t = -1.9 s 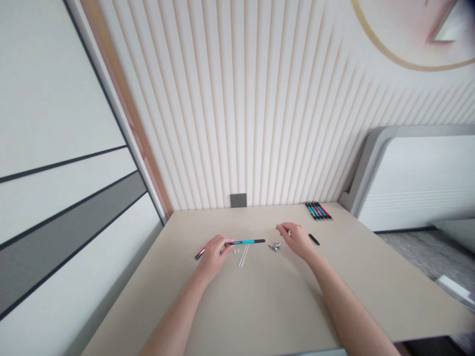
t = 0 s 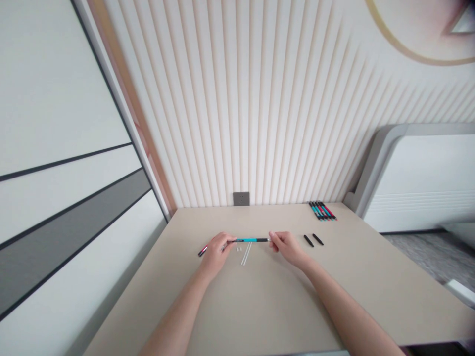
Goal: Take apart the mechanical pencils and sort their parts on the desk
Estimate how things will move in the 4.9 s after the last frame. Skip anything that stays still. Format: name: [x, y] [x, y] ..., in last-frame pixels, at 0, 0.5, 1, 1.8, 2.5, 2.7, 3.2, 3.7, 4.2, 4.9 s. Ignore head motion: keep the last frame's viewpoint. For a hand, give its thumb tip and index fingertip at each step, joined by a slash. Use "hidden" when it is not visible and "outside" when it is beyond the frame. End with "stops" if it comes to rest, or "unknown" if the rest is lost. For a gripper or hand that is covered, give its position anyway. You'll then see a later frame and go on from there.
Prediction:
teal and black mechanical pencil: [249, 240] [250, 240] [248, 241] [249, 241] [241, 238] [242, 241] [251, 253] stops
silver cone pencil tip: [269, 239] hidden hidden hidden hidden hidden [250, 281] stops
left hand: [234, 242]/[236, 242] [234, 243]/[236, 243] [234, 242]/[236, 242] [235, 244]/[235, 244] [235, 235]/[229, 222] [243, 240]/[238, 225] [252, 252]/[253, 240] [253, 254]/[254, 242] [253, 253]/[254, 241] [254, 256]/[255, 247]
right hand: [270, 232]/[271, 248] [269, 235]/[271, 251] [268, 240]/[274, 255] [269, 238]/[274, 252] [254, 256]/[257, 261] [245, 263]/[250, 267] [252, 277]/[256, 228] [249, 273]/[253, 230] [250, 268]/[254, 229] [251, 267]/[255, 228]

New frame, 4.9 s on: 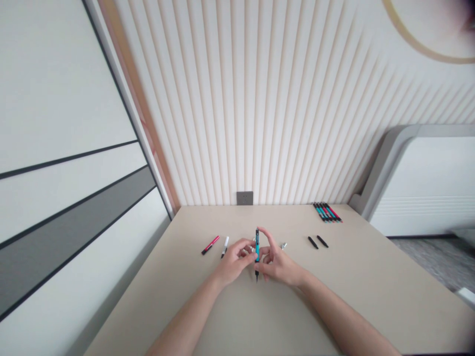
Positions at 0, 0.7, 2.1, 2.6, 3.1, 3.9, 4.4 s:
teal and black mechanical pencil: [258, 254] [257, 252] [277, 214] [317, 216] [335, 216] [320, 214] [326, 232]
left hand: [258, 256]/[259, 247] [258, 256]/[260, 252] [247, 247]/[251, 245] [246, 247]/[252, 248] [247, 248]/[251, 250] stops
right hand: [255, 267]/[259, 228] [255, 263]/[260, 226] [284, 228]/[281, 224] [324, 223]/[321, 223] [354, 212]/[359, 208] [320, 221]/[318, 216] [338, 240]/[333, 238]

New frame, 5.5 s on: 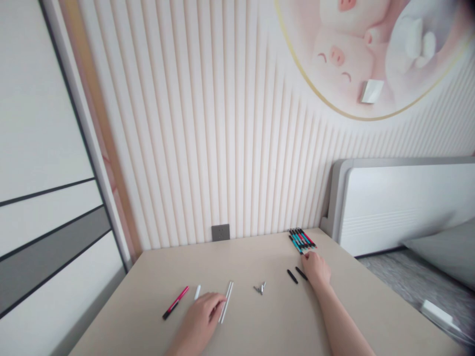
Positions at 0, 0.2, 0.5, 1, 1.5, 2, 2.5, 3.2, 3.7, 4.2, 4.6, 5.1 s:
pink pencil barrel with black clip: [176, 303] [176, 303] [176, 303] [176, 303] [176, 303] [179, 298] [181, 297] [190, 293] [192, 296] [194, 298] [201, 299] [210, 306]
small white plastic cap: hidden hidden hidden [219, 301] [219, 301] [219, 301] [219, 301] [219, 301] [219, 301] [218, 302] [230, 293] [226, 301]
left hand: [223, 302]/[228, 308] [224, 302]/[229, 309] [223, 302]/[228, 308] [207, 291]/[211, 290] [171, 286]/[175, 282] [180, 298]/[184, 296] [183, 296]/[188, 297] [192, 295]/[200, 290] [196, 299]/[202, 293] [197, 300]/[203, 293] [202, 305]/[212, 293] [212, 313]/[219, 306]
right hand: [305, 257]/[304, 261] [304, 254]/[303, 259] [300, 250]/[301, 255] [300, 249]/[300, 253] [299, 251]/[301, 254] [300, 247]/[301, 248] [248, 281]/[244, 281] [235, 304]/[228, 303] [220, 304]/[219, 297] [221, 302]/[221, 305] [233, 297]/[231, 299] [230, 307]/[225, 308]

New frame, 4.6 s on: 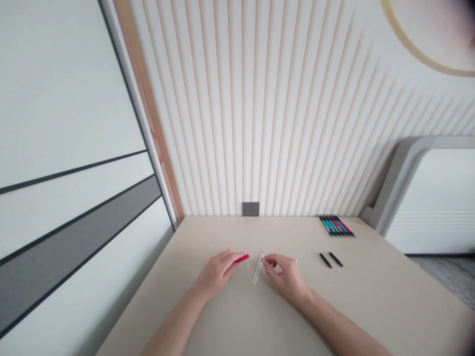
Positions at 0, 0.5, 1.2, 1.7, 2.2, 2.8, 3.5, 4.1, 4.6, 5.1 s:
pink pencil barrel with black clip: [238, 260] [246, 267] [246, 269] [246, 272] [247, 263] [248, 263] [239, 249] [239, 254] [241, 253] [246, 258]
thin white lead tube: [259, 269] [259, 269] [259, 269] [259, 269] [259, 269] [259, 269] [259, 269] [259, 269] [257, 284] [260, 259]
left hand: [238, 264]/[246, 257] [247, 272]/[252, 268] [247, 273]/[252, 269] [248, 276]/[254, 271] [242, 261]/[244, 257] [245, 267]/[249, 263] [240, 256]/[242, 254] [236, 257]/[239, 256] [237, 256]/[240, 253] [238, 256]/[240, 262]
right hand: [265, 263]/[262, 265] [262, 271]/[258, 271] [261, 271]/[257, 269] [261, 274]/[254, 272] [259, 275]/[255, 276] [267, 263]/[259, 260] [264, 268]/[259, 267] [261, 275]/[258, 276] [256, 282]/[257, 282] [264, 265]/[261, 264]

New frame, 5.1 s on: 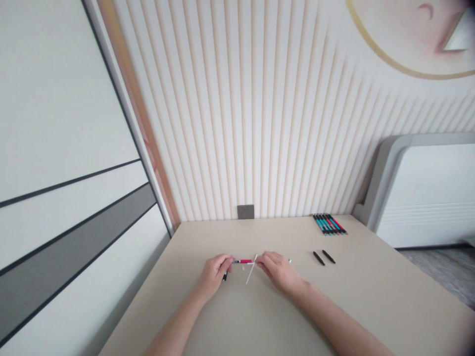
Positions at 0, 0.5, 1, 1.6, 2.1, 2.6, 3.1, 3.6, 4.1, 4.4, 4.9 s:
thin white lead tube: [254, 261] [253, 263] [259, 260] [259, 256] [260, 253] [260, 258] [261, 260] [260, 258] [261, 259] [261, 259] [258, 252]
black pencil grip section: [318, 258] [318, 258] [318, 258] [318, 258] [318, 258] [318, 258] [318, 258] [318, 258] [318, 258] [314, 250] [284, 243]
left hand: [232, 259]/[235, 265] [239, 266]/[242, 263] [235, 262]/[236, 262] [237, 264]/[238, 265] [232, 259]/[234, 258] [235, 264]/[237, 263] [236, 266]/[237, 265] [234, 262]/[235, 261] [234, 263]/[236, 262] [234, 262]/[235, 262] [231, 259]/[233, 258]
right hand: [259, 267]/[256, 266] [258, 267]/[259, 268] [265, 263]/[259, 261] [262, 266]/[252, 254] [269, 256]/[266, 255] [268, 259]/[266, 261] [267, 258]/[270, 266] [286, 242]/[285, 245] [316, 253]/[315, 252] [318, 253]/[316, 254] [284, 239]/[283, 238]

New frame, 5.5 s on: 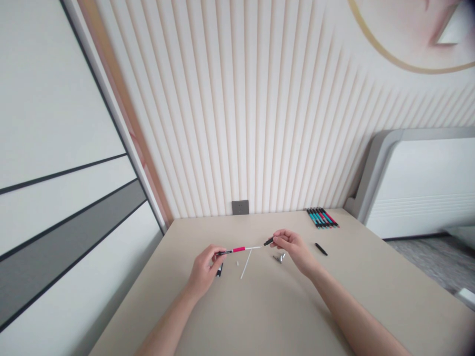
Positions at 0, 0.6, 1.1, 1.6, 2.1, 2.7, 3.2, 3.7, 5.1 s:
pink pencil barrel with black clip: [232, 251] [231, 250] [232, 251] [236, 256] [235, 256] [232, 251] [224, 244] [226, 247] [232, 255]
thin white lead tube: [251, 247] [250, 248] [250, 248] [251, 248] [251, 249] [250, 243] [236, 230] [242, 237] [250, 251]
black pencil grip section: [269, 240] [268, 242] [262, 245] [256, 251] [260, 244] [267, 237] [269, 234] [265, 241] [259, 240]
right hand: [275, 238]/[274, 237] [274, 238]/[273, 238] [268, 246]/[268, 244] [264, 255]/[264, 250] [266, 245]/[265, 242] [274, 237]/[273, 235] [276, 237]/[276, 229] [270, 242]/[269, 241] [265, 251]/[262, 253]

